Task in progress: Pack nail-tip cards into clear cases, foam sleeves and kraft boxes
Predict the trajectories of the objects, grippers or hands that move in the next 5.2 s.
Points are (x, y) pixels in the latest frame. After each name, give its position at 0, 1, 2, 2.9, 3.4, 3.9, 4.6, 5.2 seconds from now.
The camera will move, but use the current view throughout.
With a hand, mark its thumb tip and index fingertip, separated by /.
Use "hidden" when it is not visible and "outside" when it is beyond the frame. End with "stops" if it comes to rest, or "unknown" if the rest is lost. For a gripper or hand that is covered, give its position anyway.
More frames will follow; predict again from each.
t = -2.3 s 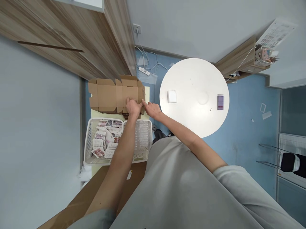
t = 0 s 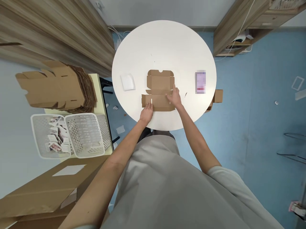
left hand: (151, 113)/(153, 104) (148, 106)/(151, 96) (152, 104)/(151, 101) stops
right hand: (167, 94)/(174, 82) (165, 111)/(167, 93) (164, 111)/(165, 95) (167, 107)/(172, 95) (175, 107)/(173, 108) (169, 105)/(169, 106) (171, 105)/(169, 106) (175, 118)/(175, 122)

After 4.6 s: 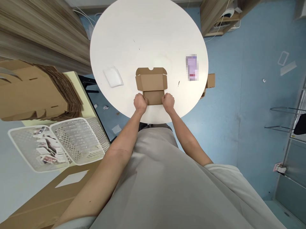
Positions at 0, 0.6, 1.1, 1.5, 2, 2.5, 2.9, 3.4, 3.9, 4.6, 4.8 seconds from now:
kraft cardboard mailer box: (153, 87) (153, 86) (153, 86) (153, 86) (153, 86) (154, 83) (153, 85) (154, 86) (152, 100) (152, 110) (153, 99)
white foam-sleeved packet: (113, 77) (114, 76) (122, 80) (145, 104) (153, 97) (153, 97) (154, 97) (154, 97) (152, 102) (153, 112) (154, 100)
left hand: (146, 99)/(144, 96) (119, 80)/(107, 80) (126, 82)/(121, 77) (143, 106)/(143, 98) (152, 96)/(148, 98) (152, 93)/(150, 96) (150, 89)/(145, 89) (144, 82)/(140, 76) (143, 99)/(142, 90) (144, 111)/(141, 102) (145, 99)/(141, 89)
right hand: (165, 96)/(163, 98) (171, 110)/(172, 113) (162, 109)/(166, 106) (144, 104)/(150, 94) (155, 95)/(158, 98) (155, 94)/(156, 96) (159, 88)/(161, 91) (161, 81)/(165, 79) (161, 99)/(163, 91) (162, 111)/(161, 104) (163, 97)/(162, 90)

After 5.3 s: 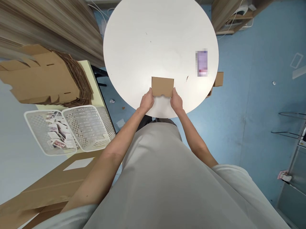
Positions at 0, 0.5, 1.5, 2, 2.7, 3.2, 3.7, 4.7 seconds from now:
kraft cardboard mailer box: (163, 87) (162, 89) (162, 90) (161, 89) (162, 89) (163, 95) (164, 95) (169, 99)
left hand: (155, 93)/(154, 90) (152, 97)/(154, 97) (151, 98)/(154, 99) (151, 98)/(153, 97) (152, 97)/(154, 94) (151, 95)/(150, 103) (153, 94)/(152, 99) unknown
right hand: (169, 93)/(171, 86) (170, 95)/(172, 92) (172, 95)/(169, 99) (171, 96)/(170, 98) (171, 95)/(169, 93) (175, 92)/(172, 97) (174, 91)/(173, 96) (179, 97)/(177, 100)

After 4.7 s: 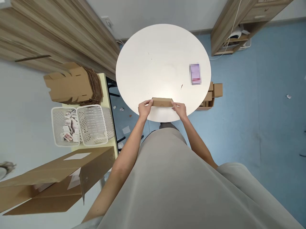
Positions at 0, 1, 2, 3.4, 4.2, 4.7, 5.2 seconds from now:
kraft cardboard mailer box: (162, 102) (204, 117) (206, 93) (212, 93) hidden hidden hidden
right hand: (171, 101)/(170, 105) (217, 123)/(210, 125) (212, 97)/(210, 98) (212, 103)/(211, 102) (118, 123)/(122, 117) (84, 124)/(88, 121) (78, 121)/(83, 120)

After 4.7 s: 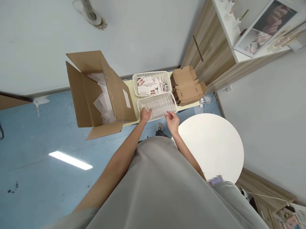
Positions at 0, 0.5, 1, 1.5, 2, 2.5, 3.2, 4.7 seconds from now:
clear hinged plastic case: hidden (145, 112) (153, 111) (158, 122) (160, 130) (164, 138) (166, 144) (169, 138)
left hand: (152, 108)/(148, 108) (151, 108)/(149, 110) (147, 107)/(147, 106) (155, 120)/(153, 117) (163, 130)/(157, 120) (167, 140)/(166, 126) (161, 151)/(166, 134) (172, 148)/(169, 134)
right hand: (165, 113)/(166, 112) (165, 105)/(165, 105) (159, 110)/(160, 109) (161, 121)/(163, 120) (162, 133)/(162, 130) (165, 145)/(165, 132) (181, 129)/(175, 131) (171, 135)/(170, 139)

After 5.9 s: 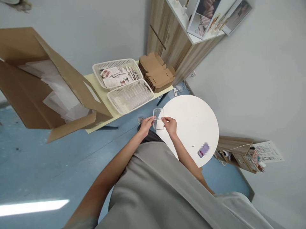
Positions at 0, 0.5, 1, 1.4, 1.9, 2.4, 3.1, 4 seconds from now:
clear hinged plastic case: (158, 119) (168, 117) (168, 116) (168, 116) (168, 116) (168, 116) (168, 116) hidden
white card with blue nail tips: hidden hidden hidden hidden (120, 86) (128, 78) (152, 113) (162, 126)
left hand: (156, 116)/(156, 117) (149, 104)/(148, 105) (135, 90)/(135, 92) (120, 85)/(121, 87) (115, 90)/(117, 93) (125, 85)/(125, 88) (150, 115)/(148, 107) (162, 125)/(162, 122)
right hand: (162, 117)/(161, 119) (171, 117)/(170, 120) (166, 104)/(166, 107) (123, 79)/(123, 81) (118, 85)/(118, 87) (133, 77)/(133, 82) (156, 118)/(156, 116) (165, 120)/(165, 117)

